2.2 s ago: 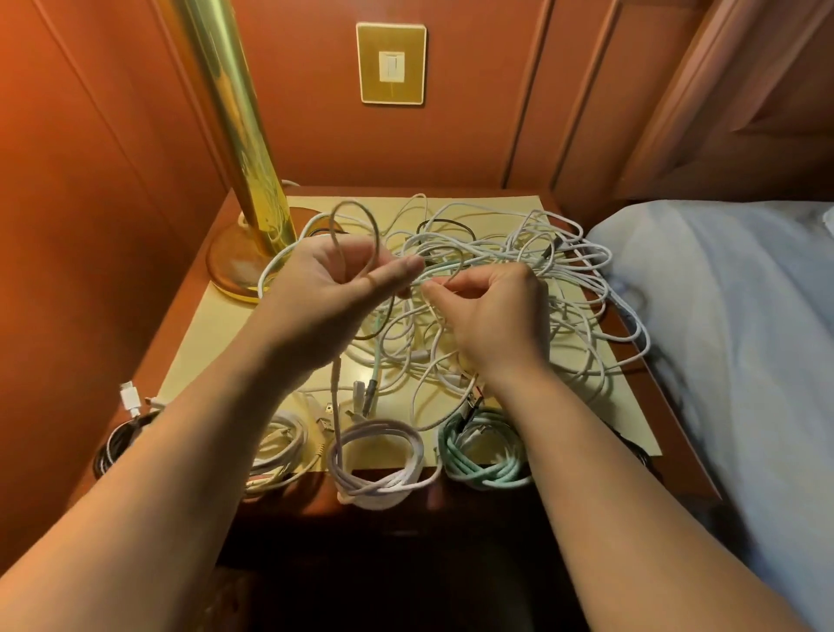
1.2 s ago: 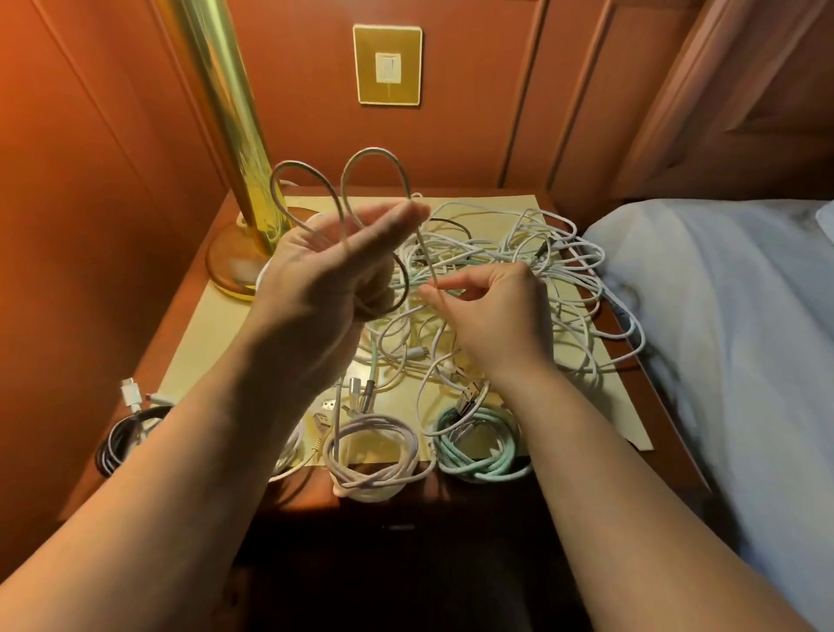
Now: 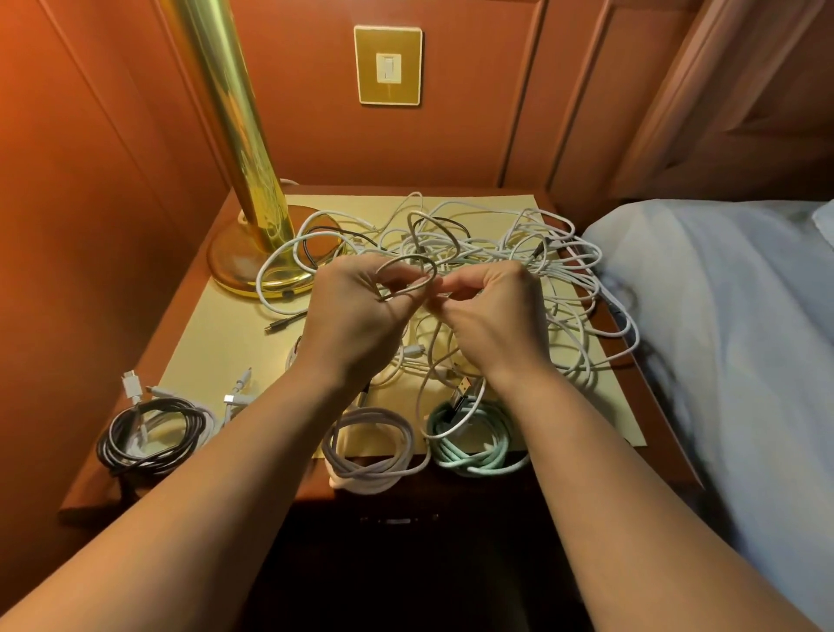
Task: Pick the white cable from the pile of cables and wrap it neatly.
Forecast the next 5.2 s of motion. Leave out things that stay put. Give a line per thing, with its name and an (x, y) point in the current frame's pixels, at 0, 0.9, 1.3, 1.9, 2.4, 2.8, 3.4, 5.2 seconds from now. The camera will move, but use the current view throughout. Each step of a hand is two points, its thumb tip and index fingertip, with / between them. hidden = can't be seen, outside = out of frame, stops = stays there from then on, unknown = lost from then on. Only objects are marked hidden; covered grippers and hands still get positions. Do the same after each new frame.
thin white charging cable: (414, 265) (407, 268) (376, 249) (393, 253) (406, 259) (334, 199) (358, 273) hidden
left hand: (433, 278)/(430, 277) (454, 301)/(415, 327) (429, 274)/(429, 299) (427, 266)/(408, 286) (437, 285)/(429, 291) (393, 202)/(384, 211) (389, 242)/(364, 254) unknown
right hand: (420, 288)/(431, 288) (443, 296)/(440, 294) (424, 289)/(443, 294) (424, 287)/(440, 298) (433, 297)/(436, 293) (419, 290)/(439, 298) (424, 269)/(431, 268) unknown

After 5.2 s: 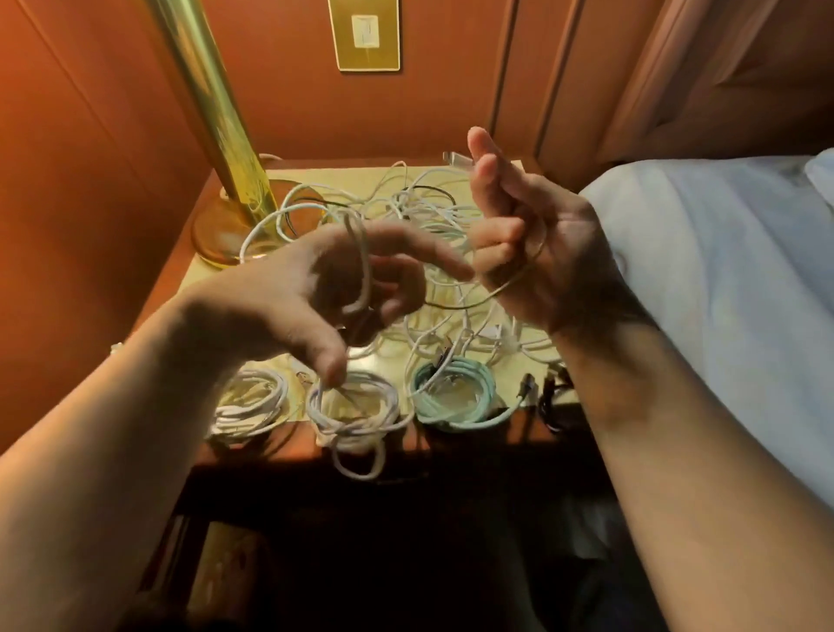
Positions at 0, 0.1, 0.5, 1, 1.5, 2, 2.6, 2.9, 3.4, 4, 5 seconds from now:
thin white charging cable: hidden hidden (584, 560) (584, 576) (562, 489) (559, 550) (443, 379) (460, 390) (451, 388) (497, 392) (488, 392)

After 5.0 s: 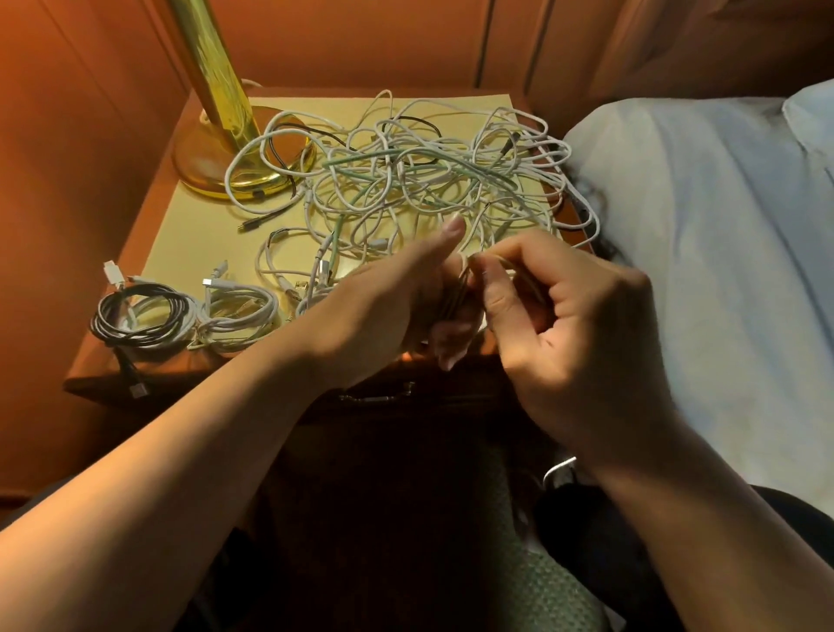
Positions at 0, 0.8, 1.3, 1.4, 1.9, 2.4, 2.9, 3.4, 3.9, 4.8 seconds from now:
thin white charging cable: (460, 287) (412, 268) (453, 295) (458, 297) (475, 317) (413, 265) (454, 300) (494, 262) (429, 265) (479, 275)
left hand: (461, 238)/(474, 330) (405, 210)/(434, 193) (465, 256)/(461, 322) (466, 255)/(461, 335) (497, 334)/(548, 338) (414, 228)/(439, 191) (445, 313)/(481, 327) (491, 276)/(435, 313) (387, 189)/(382, 195) (473, 244)/(484, 319)
right hand: (485, 262)/(484, 282) (448, 314)/(455, 381) (474, 275)/(471, 297) (483, 269)/(483, 271) (484, 269)/(476, 271) (459, 315)/(471, 377) (568, 234)/(541, 258) (586, 244)/(567, 263) (480, 273)/(526, 342) (486, 277)/(499, 303)

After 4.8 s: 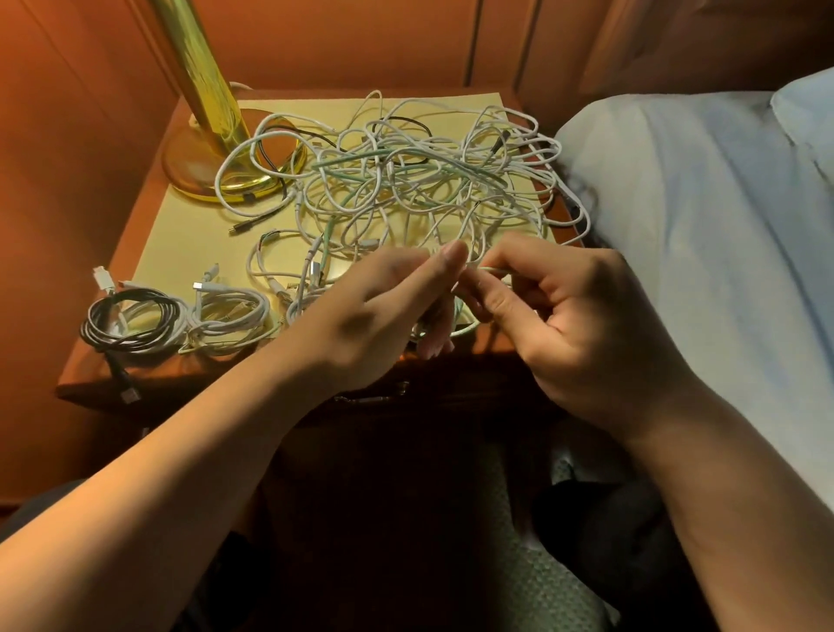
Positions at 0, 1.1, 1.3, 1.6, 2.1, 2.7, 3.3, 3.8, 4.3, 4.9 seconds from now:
thin white charging cable: (467, 274) (431, 309) (441, 307) (429, 295) (410, 291) (405, 299) (396, 311) (425, 329) (430, 366) (397, 411)
left hand: (460, 243)/(473, 317) (426, 216)/(425, 255) (428, 228)/(415, 280) (415, 218)/(381, 261) (409, 220)/(378, 263) (415, 225)/(386, 268) (407, 229)/(406, 275) (436, 255)/(411, 312) (470, 280)/(427, 342) (464, 331)/(391, 402)
right hand: (473, 275)/(487, 302) (431, 265)/(441, 299) (442, 262)/(452, 287) (466, 267)/(455, 280) (481, 248)/(460, 275) (431, 293)/(414, 320) (397, 341)/(398, 335) (405, 362)/(395, 345) (396, 430)/(408, 433) (362, 461)/(375, 457)

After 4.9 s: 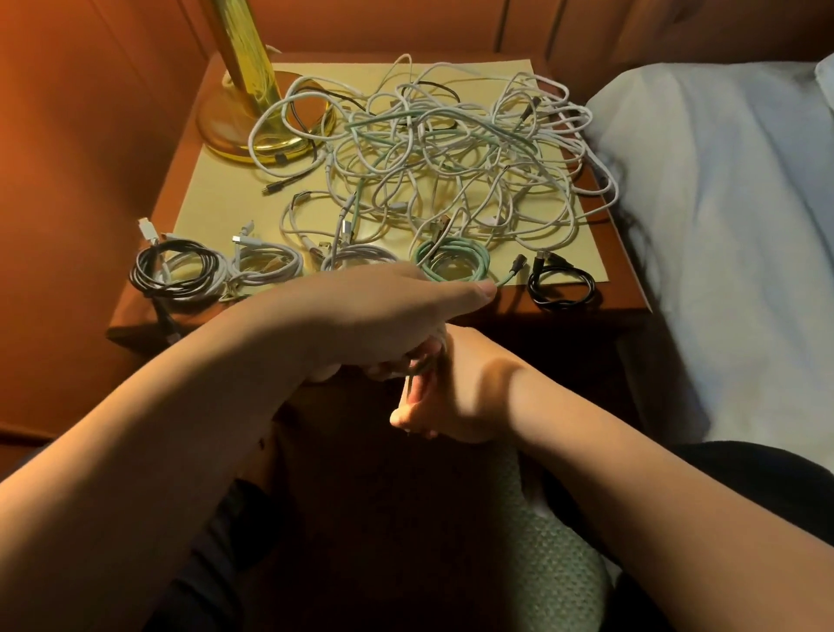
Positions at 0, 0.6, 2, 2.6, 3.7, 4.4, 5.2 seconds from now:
thin white charging cable: (427, 358) (433, 272) (449, 187) (427, 190) (452, 196) (450, 213) (545, 199)
left hand: (497, 280)/(425, 345) (432, 131)/(406, 249) (435, 254)/(424, 244) (431, 220)/(411, 248) (443, 201)/(399, 195) (471, 235)/(433, 230) (519, 188)/(489, 231)
right hand: (391, 407)/(402, 405) (431, 285)/(432, 275) (492, 170)/(473, 210) (464, 178)/(453, 217) (495, 178)/(472, 220) (491, 196)/(459, 240) (589, 170)/(569, 200)

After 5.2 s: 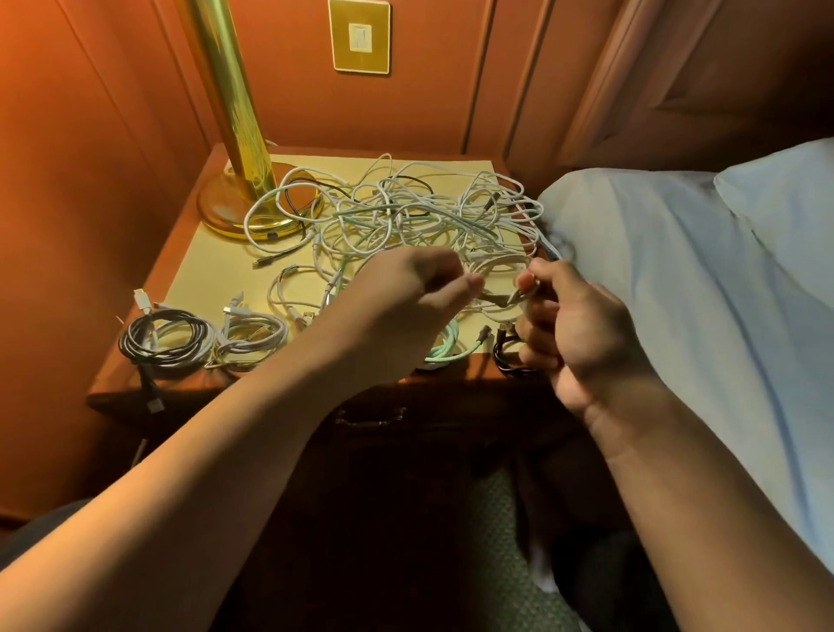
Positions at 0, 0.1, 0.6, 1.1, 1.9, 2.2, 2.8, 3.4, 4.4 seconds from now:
thin white charging cable: (502, 283) (510, 290) (522, 332) (489, 344) stops
thicker white cable: hidden hidden hidden hidden hidden hidden (407, 191) (378, 180) (292, 182)
left hand: (478, 278)/(454, 312) (492, 289)/(463, 316) (514, 315)/(485, 321) (499, 284)/(467, 293) (343, 267)/(323, 273) (386, 318)/(369, 307) (362, 239)/(344, 204) (384, 206)/(382, 216) (295, 126)/(293, 170)
right hand: (534, 262)/(520, 287) (542, 276)/(528, 296) (541, 315)/(537, 349) (540, 321)/(562, 337) (484, 297)/(492, 292) (425, 295)/(418, 280) (409, 183)/(410, 191) (406, 194)/(397, 193) (397, 231)/(400, 219)

